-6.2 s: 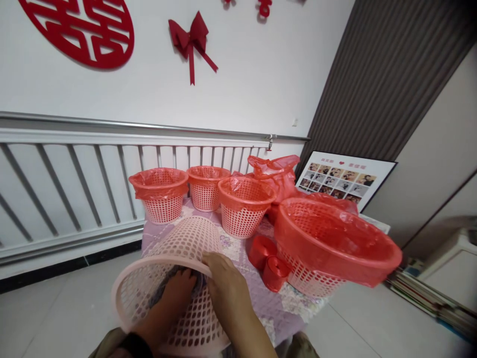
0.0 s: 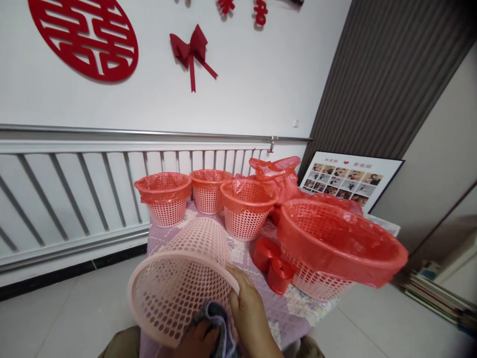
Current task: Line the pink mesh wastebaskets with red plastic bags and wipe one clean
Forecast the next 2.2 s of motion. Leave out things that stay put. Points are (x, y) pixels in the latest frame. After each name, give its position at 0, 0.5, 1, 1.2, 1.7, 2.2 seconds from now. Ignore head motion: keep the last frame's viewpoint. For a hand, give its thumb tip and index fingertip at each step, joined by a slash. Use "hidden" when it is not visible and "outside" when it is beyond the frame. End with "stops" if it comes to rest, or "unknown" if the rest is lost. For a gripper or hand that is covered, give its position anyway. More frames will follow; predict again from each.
gray-purple cleaning cloth: (214, 326) (201, 301) (190, 281) (195, 304) (193, 329) (194, 331)
right hand: (236, 289)/(223, 268) (237, 294)/(222, 269) (237, 295)/(223, 270) (235, 295)/(222, 268) (236, 294)/(225, 266) (243, 298)/(234, 271)

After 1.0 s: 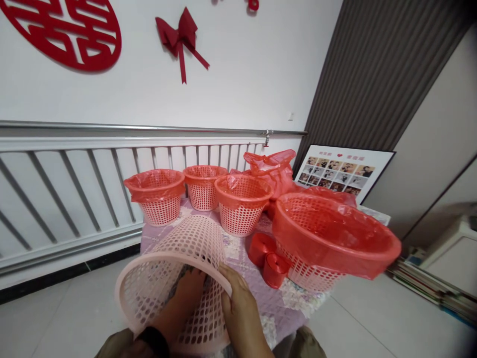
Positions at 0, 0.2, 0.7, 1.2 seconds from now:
gray-purple cleaning cloth: (185, 279) (191, 302) (188, 328) (189, 330)
left hand: (203, 294)/(206, 276) (189, 323)/(201, 301) (182, 356)/(197, 329) outside/(198, 332)
right hand: (231, 293)/(217, 268) (229, 293)/(216, 266) (231, 292)/(219, 264) (237, 296)/(228, 268)

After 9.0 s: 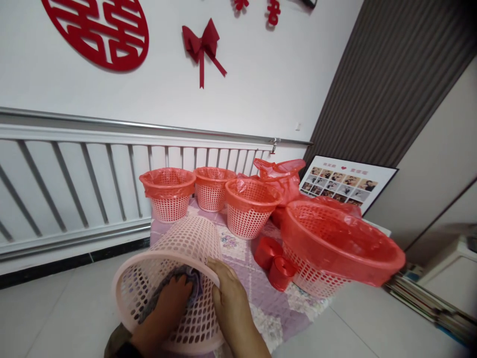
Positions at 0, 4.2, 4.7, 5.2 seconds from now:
unlined pink mesh wastebasket: (175, 281) (197, 278) stops
gray-purple cleaning cloth: (177, 284) (196, 328) (194, 299) (192, 277)
left hand: (183, 297)/(192, 285) (187, 350)/(200, 343) unknown
right hand: (222, 288)/(205, 264) (225, 260)/(212, 254) stops

